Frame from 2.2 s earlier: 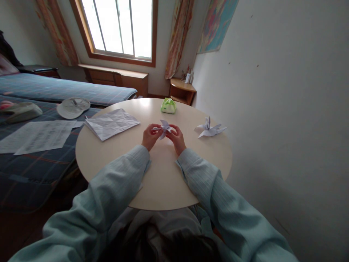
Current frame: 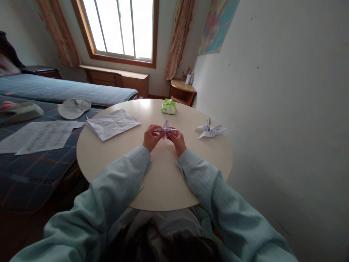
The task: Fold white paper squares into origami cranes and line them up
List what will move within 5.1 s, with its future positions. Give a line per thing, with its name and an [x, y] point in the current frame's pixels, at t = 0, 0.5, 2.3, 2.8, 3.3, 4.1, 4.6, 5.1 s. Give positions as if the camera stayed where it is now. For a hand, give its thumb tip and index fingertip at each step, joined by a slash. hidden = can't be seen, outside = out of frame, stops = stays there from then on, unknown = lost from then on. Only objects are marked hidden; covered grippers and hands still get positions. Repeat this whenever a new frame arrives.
white origami crane: [166, 130] [165, 129] [173, 136] [174, 137] [175, 137] [164, 133] [164, 136] [187, 126]
left hand: [165, 132]/[162, 130] [164, 131]/[162, 129] [168, 139]/[169, 137] [169, 140]/[170, 138] [169, 140]/[171, 138] [158, 126]/[157, 136] [161, 131]/[158, 138] [147, 132]/[145, 125]

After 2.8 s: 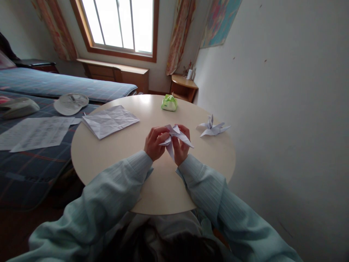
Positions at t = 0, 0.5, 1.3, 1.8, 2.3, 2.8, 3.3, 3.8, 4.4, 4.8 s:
white origami crane: [174, 136] [175, 136] [163, 132] [164, 134] [188, 124] [200, 125] stops
creased white paper square: [111, 121] [111, 121] [111, 121] [111, 121] [111, 121] [109, 120] [112, 106] [165, 136] [162, 145] [161, 141]
left hand: [169, 139]/[170, 137] [169, 139]/[171, 137] [157, 124]/[156, 134] [161, 129]/[157, 136] [146, 130]/[144, 123] [127, 126]/[124, 122] [109, 114]/[111, 113] [152, 141]/[156, 144] [150, 148]/[161, 148] [163, 141]/[166, 136]

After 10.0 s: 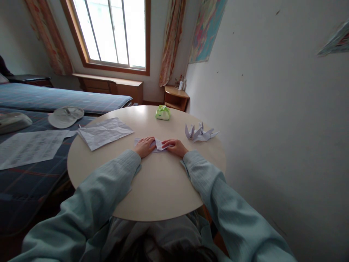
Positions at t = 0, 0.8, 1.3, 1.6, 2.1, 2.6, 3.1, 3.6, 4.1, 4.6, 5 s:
creased white paper square: [158, 145] [158, 146] [158, 145] [158, 145] [158, 146] [156, 145] [157, 145] [157, 145] [149, 139] [153, 140] [153, 141]
left hand: [156, 145]/[157, 140] [156, 144]/[157, 140] [159, 150]/[158, 141] [160, 150]/[159, 141] [161, 151]/[161, 141] [161, 153]/[160, 140] [161, 148]/[160, 141] [159, 149]/[160, 140] [155, 141]/[158, 142] [150, 136]/[153, 136] [146, 134]/[149, 133]
right hand: [166, 148]/[162, 147] [167, 148]/[162, 148] [166, 147]/[162, 148] [164, 144]/[161, 147] [169, 145]/[164, 142] [165, 145]/[164, 137] [164, 145]/[164, 137] [166, 140]/[162, 144] [167, 139]/[165, 139] [166, 140]/[162, 144] [165, 144]/[165, 146]

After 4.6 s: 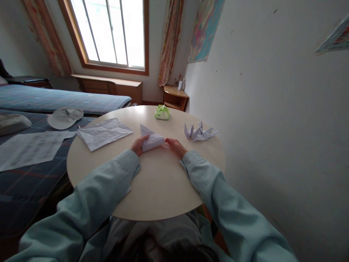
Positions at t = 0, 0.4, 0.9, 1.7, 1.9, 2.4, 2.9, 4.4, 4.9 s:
creased white paper square: [152, 140] [152, 140] [156, 143] [160, 145] [161, 148] [163, 145] [160, 146] stops
left hand: [149, 136]/[153, 136] [145, 134]/[148, 133] [149, 141]/[138, 125] [155, 143]/[157, 142] [156, 145]/[158, 145] [159, 148]/[160, 143] [156, 145]/[158, 143] stops
right hand: [165, 140]/[161, 143] [164, 144]/[165, 146] [172, 139]/[172, 142] [169, 141]/[172, 138] [169, 143]/[172, 137] [165, 145]/[169, 132] [162, 146]/[160, 143] stops

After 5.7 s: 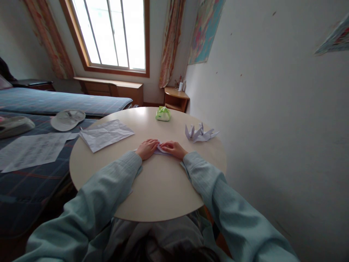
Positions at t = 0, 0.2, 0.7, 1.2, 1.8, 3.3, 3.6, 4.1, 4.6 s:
left hand: [158, 144]/[161, 143] [158, 145]/[161, 143] [158, 144]/[160, 143] [160, 147]/[161, 143] [162, 153]/[162, 144] [161, 147]/[162, 144] [162, 148]/[162, 144] [163, 154]/[162, 144] [163, 154]/[162, 145]

